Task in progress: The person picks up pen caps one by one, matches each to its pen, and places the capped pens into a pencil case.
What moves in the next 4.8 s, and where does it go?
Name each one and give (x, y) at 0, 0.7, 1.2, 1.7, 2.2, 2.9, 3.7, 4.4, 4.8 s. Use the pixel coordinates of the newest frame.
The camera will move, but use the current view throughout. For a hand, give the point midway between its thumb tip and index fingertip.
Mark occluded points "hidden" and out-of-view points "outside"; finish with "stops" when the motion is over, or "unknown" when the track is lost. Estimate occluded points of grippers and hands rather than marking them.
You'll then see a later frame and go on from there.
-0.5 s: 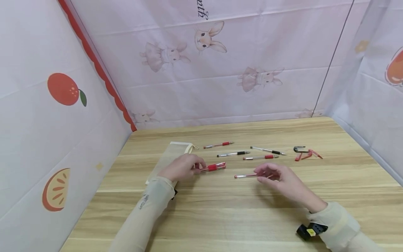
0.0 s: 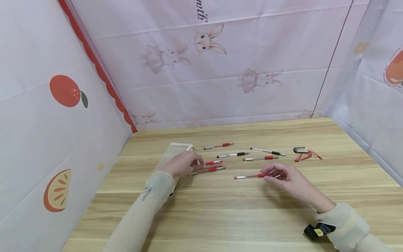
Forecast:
red gel pen with cap: (205, 164) (205, 165) (207, 164) (206, 164) (214, 159) stops
left hand: (199, 167) (198, 165) (198, 163) (198, 163) (204, 163) (222, 167) (241, 174) (245, 175) (245, 175)
right hand: (260, 175) (265, 174) (266, 174) (267, 174) (269, 174) (277, 167) (303, 149) (316, 143) (311, 146)

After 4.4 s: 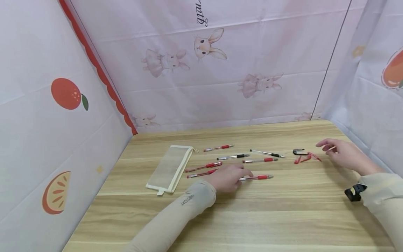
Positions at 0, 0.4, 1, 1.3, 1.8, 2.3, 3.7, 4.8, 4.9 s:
red gel pen: (254, 178) (254, 178) (254, 178) (253, 178) (248, 181) (243, 182) (219, 172) (214, 169) (215, 169)
clear pen cap with red clip: (315, 157) (315, 157) (315, 157) (317, 157) (320, 159) (323, 162) (319, 160) (266, 166) (262, 168)
left hand: (244, 180) (244, 180) (244, 180) (242, 180) (237, 180) (231, 182) (208, 173) (202, 169) (202, 168)
right hand: (318, 149) (312, 152) (314, 153) (315, 155) (315, 158) (319, 160) (316, 162) (267, 168) (262, 168)

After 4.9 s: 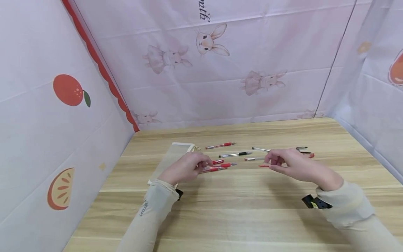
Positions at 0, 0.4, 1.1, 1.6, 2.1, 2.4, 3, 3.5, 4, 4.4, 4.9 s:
red gel pen: (217, 167) (217, 166) (220, 168) (222, 168) (226, 169) (226, 169) (226, 169) (227, 170) stops
clear pen cap with red clip: (265, 166) (255, 166) (250, 167) (247, 168) (245, 170) stops
left hand: (203, 166) (204, 166) (207, 167) (211, 167) (213, 169) (214, 168) (218, 171) (220, 172) stops
right hand: (264, 166) (255, 166) (251, 168) (249, 169) (244, 172) stops

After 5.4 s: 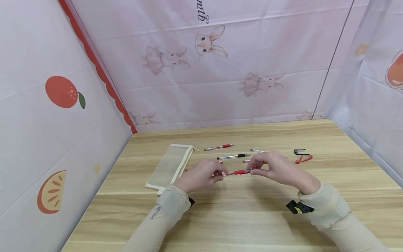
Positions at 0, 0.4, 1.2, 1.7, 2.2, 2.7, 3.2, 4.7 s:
red gel pen: (230, 174) (232, 175) (237, 177) stops
clear pen cap with red clip: (247, 172) (248, 173) (252, 176) stops
left hand: (223, 177) (223, 177) (228, 179) (229, 178) (229, 177) (224, 172) (214, 159) (208, 149)
right hand: (246, 172) (247, 173) (259, 167) (264, 166) (268, 166) (272, 165) (280, 161) (308, 157)

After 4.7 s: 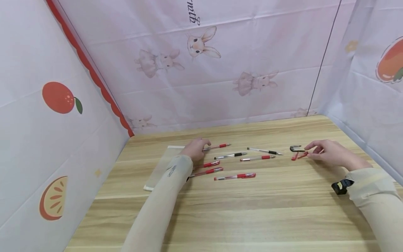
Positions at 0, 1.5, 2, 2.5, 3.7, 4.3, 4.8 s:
red gel pen: (216, 147) (216, 147) (213, 148) (211, 148) (206, 164) (209, 164) (211, 165)
clear pen cap with red clip: (303, 155) (307, 157) (308, 153) (300, 153) (279, 155) (258, 156) (251, 158)
left hand: (205, 149) (206, 150) (203, 150) (201, 150) (197, 167) stops
right hand: (303, 153) (304, 158) (303, 156) (296, 155) (275, 158) (258, 159) (252, 161)

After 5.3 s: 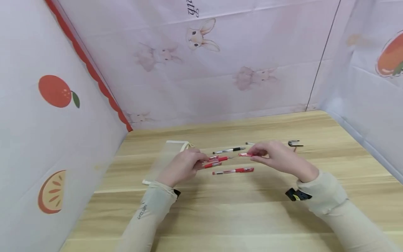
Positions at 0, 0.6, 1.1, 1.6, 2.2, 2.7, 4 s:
red gel pen: (213, 161) (217, 164) (221, 165) stops
clear pen cap with red clip: (245, 155) (244, 160) (241, 164) stops
left hand: (203, 163) (206, 165) (210, 166) stops
right hand: (247, 159) (243, 162) (240, 165) (240, 166) stops

